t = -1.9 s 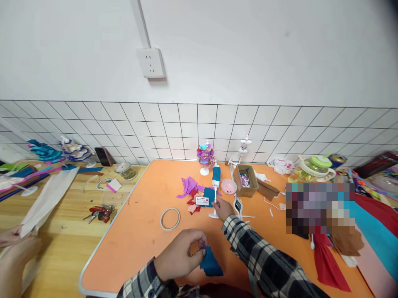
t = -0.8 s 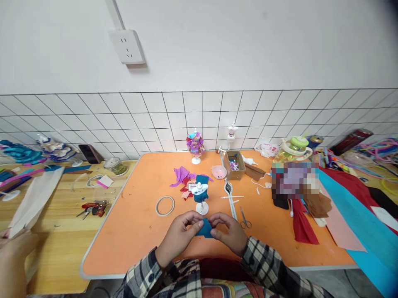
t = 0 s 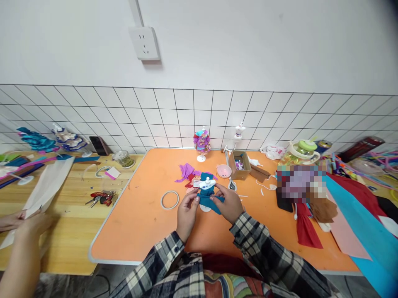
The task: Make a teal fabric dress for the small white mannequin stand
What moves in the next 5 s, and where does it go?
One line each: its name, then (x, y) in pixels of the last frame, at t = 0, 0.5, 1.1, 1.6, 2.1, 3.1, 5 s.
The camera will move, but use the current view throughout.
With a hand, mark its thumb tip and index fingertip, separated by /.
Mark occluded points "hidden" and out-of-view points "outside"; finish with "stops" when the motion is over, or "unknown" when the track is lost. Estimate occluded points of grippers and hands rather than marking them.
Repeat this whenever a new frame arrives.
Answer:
white mannequin stand: (206, 190) (206, 190) (206, 190) (209, 190) (209, 193) (206, 211) (213, 209)
teal fabric piece: (210, 201) (209, 203) (210, 202) (212, 199) (215, 196) (214, 205) (220, 204)
left hand: (199, 198)/(199, 197) (199, 197)/(198, 197) (200, 194)/(199, 194) (204, 191)/(207, 185) (203, 187)/(208, 181) (204, 196)/(215, 202) (210, 197)/(213, 187)
right hand: (213, 197)/(212, 186) (211, 198)/(209, 192) (213, 197)/(211, 193) (214, 193)/(216, 196) (219, 196)/(219, 195) (221, 201)/(221, 201) (215, 202)/(224, 202)

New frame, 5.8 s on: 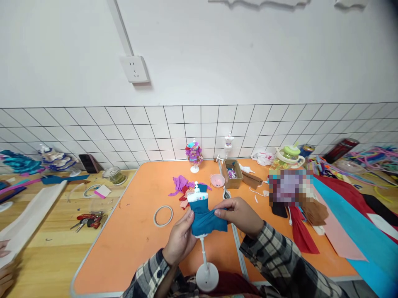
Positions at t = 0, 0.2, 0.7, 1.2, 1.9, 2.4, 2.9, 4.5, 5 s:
white mannequin stand: (201, 227) (201, 229) hidden hidden hidden (205, 219) (196, 208) (203, 218) (206, 215)
teal fabric piece: (206, 219) (207, 222) (204, 225) (205, 228) (205, 227) (203, 207) (201, 197) (205, 219) (207, 217)
left hand: (195, 211)/(204, 200) (190, 215)/(205, 206) (193, 223)/(206, 215) (192, 228)/(205, 219) (204, 220)/(211, 224) (200, 202)/(211, 208) (200, 209)/(206, 208) (201, 231)/(201, 220) (199, 231)/(203, 221)
right hand: (214, 214)/(213, 215) (215, 214)/(212, 215) (211, 216)/(210, 215) (208, 227)/(207, 223) (208, 224)/(202, 201) (208, 207)/(207, 199) (205, 199)/(214, 194) (242, 252)/(237, 246) (247, 241)/(241, 237)

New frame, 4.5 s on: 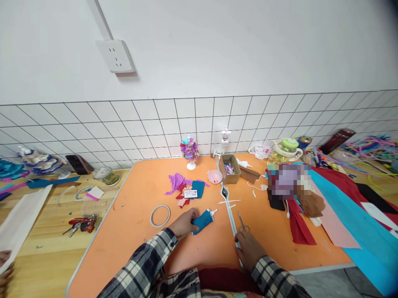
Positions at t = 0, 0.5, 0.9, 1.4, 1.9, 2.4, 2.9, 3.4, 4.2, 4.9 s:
short strip of double-sided tape: (233, 205) (233, 205) (233, 205) (233, 207) (211, 237) (209, 239) (211, 229) (207, 218) (210, 214) (207, 225)
left hand: (199, 230)/(198, 219) (196, 231)/(201, 221) (187, 256)/(194, 239) (199, 255)/(204, 248) (212, 241)/(212, 230) (210, 241)/(210, 240) (207, 232)/(208, 236) (204, 222)/(204, 228) (207, 226)/(211, 225) (204, 227)/(209, 231)
right hand: (240, 248)/(235, 242) (245, 237)/(240, 233) (240, 205)/(237, 203) (235, 207)/(236, 209) (220, 238)/(218, 237) (217, 238)/(217, 237) (222, 228)/(214, 229) (212, 228)/(207, 228) (213, 222)/(208, 223) (210, 225)/(210, 229)

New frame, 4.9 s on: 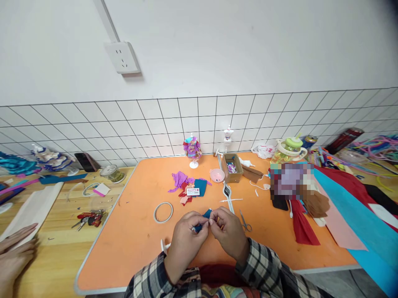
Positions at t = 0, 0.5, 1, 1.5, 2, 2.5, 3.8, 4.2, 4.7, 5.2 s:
short strip of double-sided tape: (208, 220) (208, 223) (208, 224) (208, 226) (209, 224) (210, 228) (209, 226) (209, 224) (209, 231) (212, 228)
left hand: (206, 223)/(211, 227) (206, 225)/(211, 230) (207, 224)/(210, 231) (206, 227)/(211, 233) (209, 226)/(213, 229) (208, 230)/(214, 236) (208, 227)/(212, 234) (208, 225)/(211, 230) (208, 231)/(210, 237) (207, 230)/(204, 237)
right hand: (212, 221)/(211, 225) (212, 223)/(212, 227) (208, 223)/(209, 226) (207, 222)/(210, 226) (212, 221)/(210, 226) (215, 229)/(213, 230) (214, 227)/(212, 230) (212, 225)/(209, 227) (211, 224)/(211, 230) (217, 221)/(220, 225)

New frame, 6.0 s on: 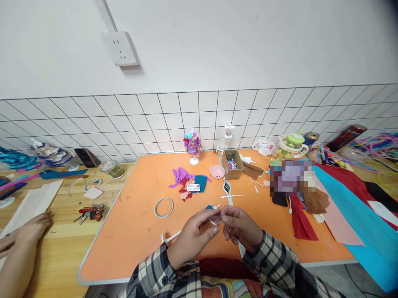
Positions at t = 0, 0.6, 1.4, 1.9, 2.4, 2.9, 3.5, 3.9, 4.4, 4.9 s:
short strip of double-sided tape: (218, 219) (219, 218) hidden hidden hidden hidden (207, 202) (206, 206) (207, 207) (212, 213)
white tape backing strip: (213, 223) (205, 231) (212, 225) (213, 208) (232, 162) (232, 163) hidden hidden hidden hidden
left hand: (217, 230)/(219, 211) (214, 227)/(213, 239) (214, 223)/(202, 200) (210, 228)/(204, 201) (203, 228)/(204, 208) (203, 226)/(203, 207) (204, 211)/(207, 199) (206, 211)/(204, 205) (210, 213)/(206, 214) (213, 221)/(215, 230)
right hand: (221, 218)/(223, 220) (226, 213)/(227, 216) (219, 226)/(229, 191) (217, 202)/(228, 177) (236, 164)/(240, 150) (238, 166)/(239, 153) (221, 203)/(209, 203) (218, 208)/(207, 207) (217, 212)/(211, 207) (217, 209)/(218, 212)

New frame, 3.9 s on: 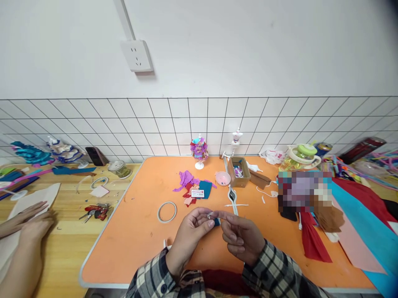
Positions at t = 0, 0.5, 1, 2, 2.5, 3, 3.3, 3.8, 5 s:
white mannequin stand: (215, 223) (215, 223) (215, 223) (215, 223) (215, 223) (215, 223) (215, 223) (215, 223) (201, 228)
teal fabric piece: (216, 222) (216, 222) (216, 222) (216, 222) (216, 222) (216, 222) (216, 222) (216, 222) (204, 225)
short strip of double-sided tape: (213, 215) (215, 217) (219, 223) (221, 234) (217, 232) (215, 234) (213, 246) (214, 247) (204, 218)
left hand: (214, 221)/(211, 214) (218, 224)/(213, 224) (221, 233)/(222, 242) (222, 232)/(223, 241) (219, 238)/(220, 235) (217, 242)/(218, 241) (215, 248)/(216, 258) (213, 249)/(214, 260) (200, 224)/(199, 217)
right hand: (227, 219)/(215, 217) (226, 224)/(219, 217) (225, 219)/(225, 222) (230, 216)/(229, 219) unknown

